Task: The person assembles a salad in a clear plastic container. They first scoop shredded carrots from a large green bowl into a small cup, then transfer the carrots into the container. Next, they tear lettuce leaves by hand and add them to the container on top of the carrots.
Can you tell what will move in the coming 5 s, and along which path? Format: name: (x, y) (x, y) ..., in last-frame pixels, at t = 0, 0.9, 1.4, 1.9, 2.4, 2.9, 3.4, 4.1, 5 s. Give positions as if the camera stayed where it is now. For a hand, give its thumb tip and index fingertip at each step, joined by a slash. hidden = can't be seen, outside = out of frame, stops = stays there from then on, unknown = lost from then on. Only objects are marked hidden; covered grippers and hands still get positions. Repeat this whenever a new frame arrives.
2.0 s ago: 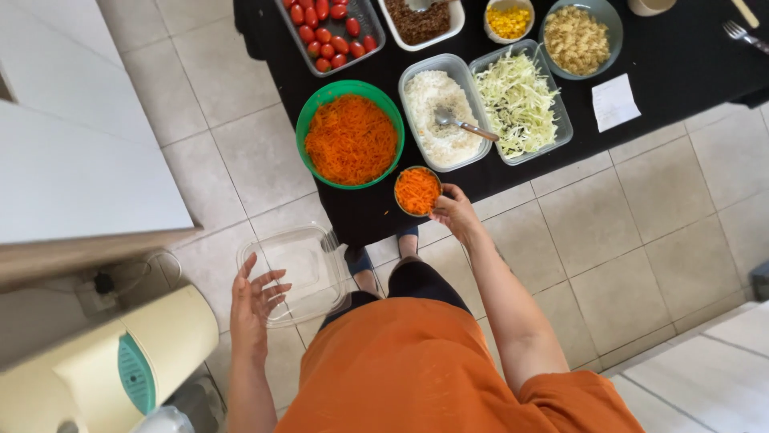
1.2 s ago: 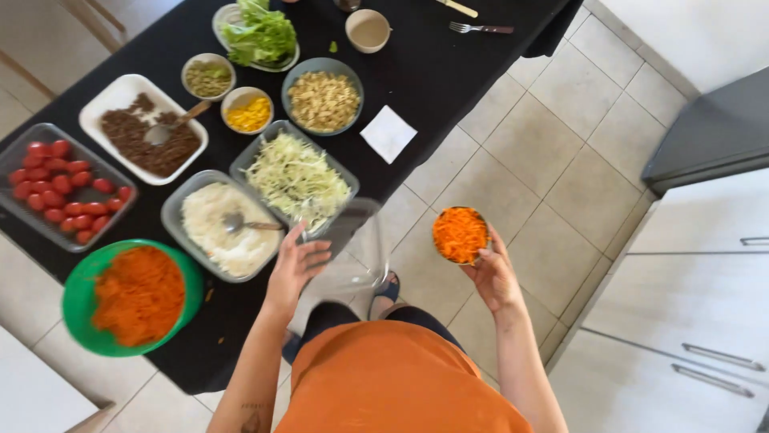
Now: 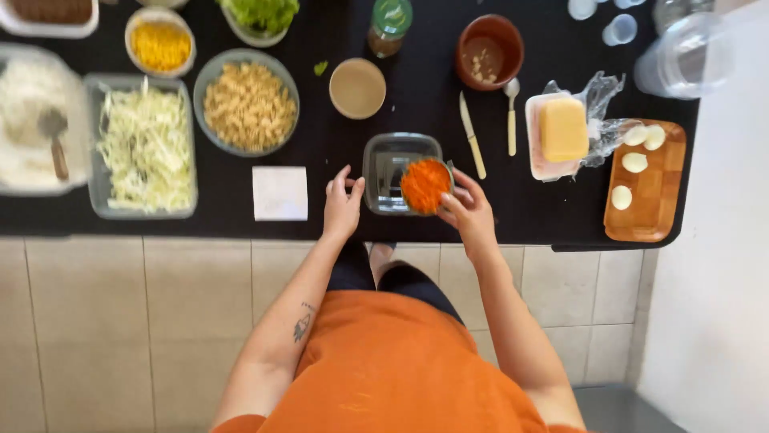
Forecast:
small green cup: (428, 186) (406, 177) (400, 180) (403, 180) (402, 179) (400, 174) (402, 173) (406, 169) (411, 172)
portion of shredded carrots: (424, 185) (393, 180) (392, 180) (391, 177) (390, 176) (389, 172) (392, 163) stops
left hand: (359, 180)/(347, 169) (380, 198)/(374, 186) (375, 193)/(370, 181) (373, 191)/(366, 176) (373, 192)/(368, 176) (380, 191)/(365, 170) (399, 180)/(397, 162) (404, 178)/(406, 155) (386, 180)/(387, 158)
right hand: (442, 195)/(455, 170) (408, 190)/(425, 161) (402, 218)/(401, 151) (399, 212)/(406, 147) (399, 210)/(404, 143) (395, 206)/(404, 137) (392, 208)/(399, 138) (393, 205)/(406, 136) (400, 205)/(412, 135)

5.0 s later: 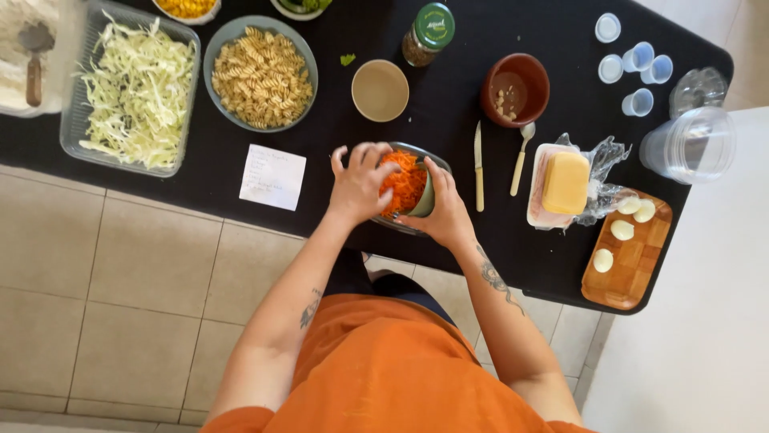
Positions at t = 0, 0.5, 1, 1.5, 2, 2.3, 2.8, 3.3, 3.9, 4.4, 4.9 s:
small green cup: (416, 191) (412, 200) (413, 199) (413, 186) (415, 181) (413, 177) (414, 175) (417, 184) (414, 194) (415, 190) (410, 182)
left hand: (386, 192)/(393, 171) (387, 212)/(389, 197) (389, 181)/(390, 170) (402, 189)/(400, 176) (395, 166)/(396, 154) (390, 161)/(390, 155) (393, 167)/(389, 156) (383, 199)/(385, 187) (379, 191)/(377, 169) (388, 187)/(395, 163) (401, 187)/(407, 170)
right hand: (396, 222)/(425, 155) (392, 232)/(420, 165) (391, 232)/(421, 165) (389, 216)/(424, 153) (390, 213)/(427, 148) (389, 207)/(428, 141) (391, 206)/(428, 139) (394, 214)/(428, 147) (392, 227)/(425, 159) (394, 222)/(429, 155) (390, 217)/(421, 149)

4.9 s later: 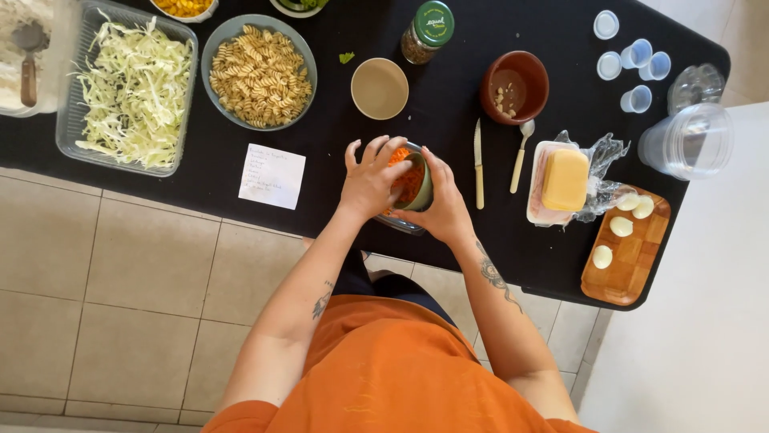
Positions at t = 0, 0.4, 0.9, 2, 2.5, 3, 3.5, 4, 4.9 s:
small green cup: (411, 180) (411, 177) (414, 192) (424, 195) (428, 189) (415, 168) (424, 176) (423, 193) (418, 200)
portion of shredded carrots: (402, 176) (398, 179) (391, 177) (401, 177) (396, 174) (387, 186) (393, 178) (399, 173) (390, 172)
left hand: (401, 185)/(407, 168) (396, 179)/(401, 164) (377, 203)/(380, 191) (394, 176)/(400, 158) (379, 162)/(378, 161) (398, 171)/(398, 158) (391, 162)/(393, 154) (388, 184)/(390, 175) (395, 202)/(409, 194)
right hand: (391, 215)/(421, 147) (392, 212)/(425, 143) (393, 225)/(426, 156) (404, 227)/(442, 160) (409, 220)/(448, 155) (392, 203)/(426, 130) (401, 209)/(439, 139) (405, 229)/(438, 160) (404, 238)/(430, 169)

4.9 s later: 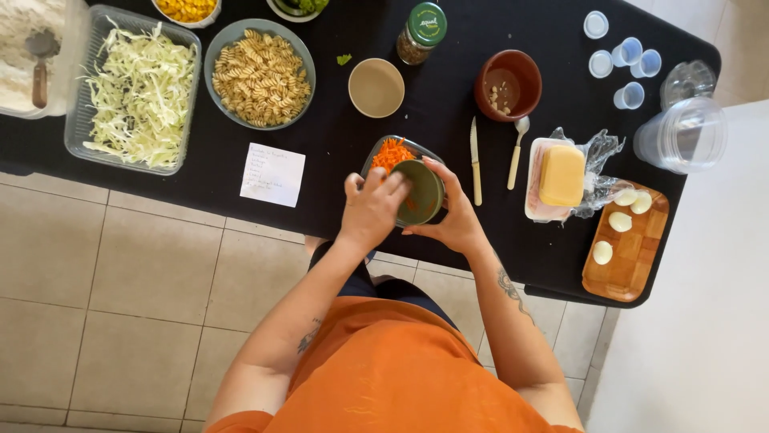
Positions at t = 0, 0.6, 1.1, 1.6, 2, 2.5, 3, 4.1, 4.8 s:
small green cup: (416, 192) (409, 191) (403, 177) (431, 167) (446, 118) stops
portion of shredded carrots: (389, 159) (389, 159) (389, 159) (389, 159) (404, 160) (409, 167) (403, 171) stops
left hand: (394, 196)/(407, 188) (404, 202)/(417, 202) (373, 202)/(397, 189) (362, 200)/(381, 185) (373, 185)/(382, 180) (377, 191)/(374, 168) (383, 172)/(389, 154) (386, 209)/(390, 205) (391, 182)/(396, 173)
right hand: (403, 229)/(426, 161) (398, 225)/(420, 159) (391, 216)/(408, 148) (409, 205)/(451, 139) (428, 141)/(478, 105) (416, 178)/(424, 161) (416, 174)/(415, 154) (402, 214)/(401, 201) (399, 191)/(398, 176)

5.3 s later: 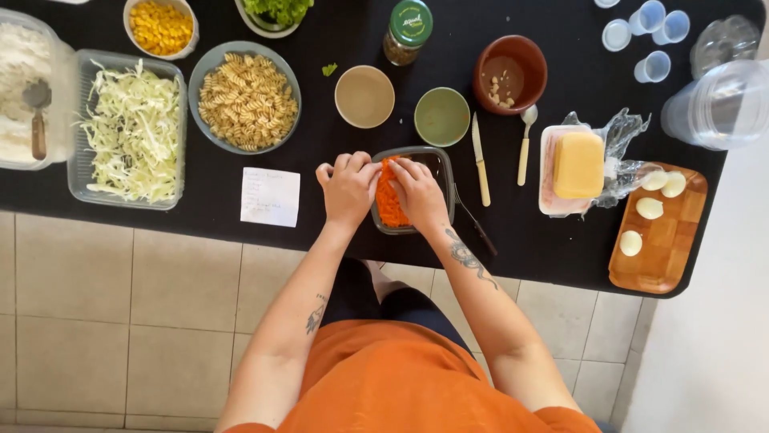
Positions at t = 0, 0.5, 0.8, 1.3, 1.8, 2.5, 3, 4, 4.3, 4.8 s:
large green lettuce leaves: (280, 11) (280, 11) (280, 11) (280, 11) (280, 11) outside outside outside outside outside
left hand: (378, 171)/(376, 168) (385, 187)/(385, 183) (371, 204)/(377, 186) (273, 348)/(287, 347) (188, 213)/(203, 212) (106, 155)/(133, 160) (113, 103)/(143, 107) outside outside outside
right hand: (392, 179)/(389, 163) (399, 214)/(389, 205) (407, 223)/(394, 209) (438, 302)/(436, 289) (302, 100)/(296, 103) outside outside outside outside outside

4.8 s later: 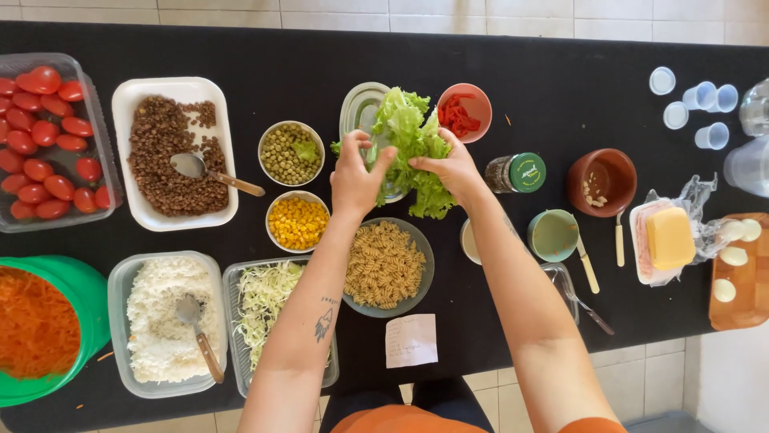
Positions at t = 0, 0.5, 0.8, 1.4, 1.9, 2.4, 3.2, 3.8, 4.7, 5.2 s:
large green lettuce leaves: (429, 168) (436, 174) (439, 173) (442, 183) (505, 288) outside outside outside outside outside
bunch of frilly lettuce leaves: (395, 127) (391, 124) (392, 135) (369, 149) stops
left hand: (391, 146)/(368, 140) (418, 144)/(404, 134) (377, 136)/(377, 125) (425, 150)/(419, 133) (496, 315)/(463, 268) outside/(623, 413) outside outside outside outside/(723, 422)
right hand: (419, 163)/(437, 131) (412, 181)/(425, 132) (416, 181)/(430, 137) (423, 188)/(438, 146) (565, 251)/(499, 223) outside/(634, 397) outside outside outside (751, 414)/(761, 401)

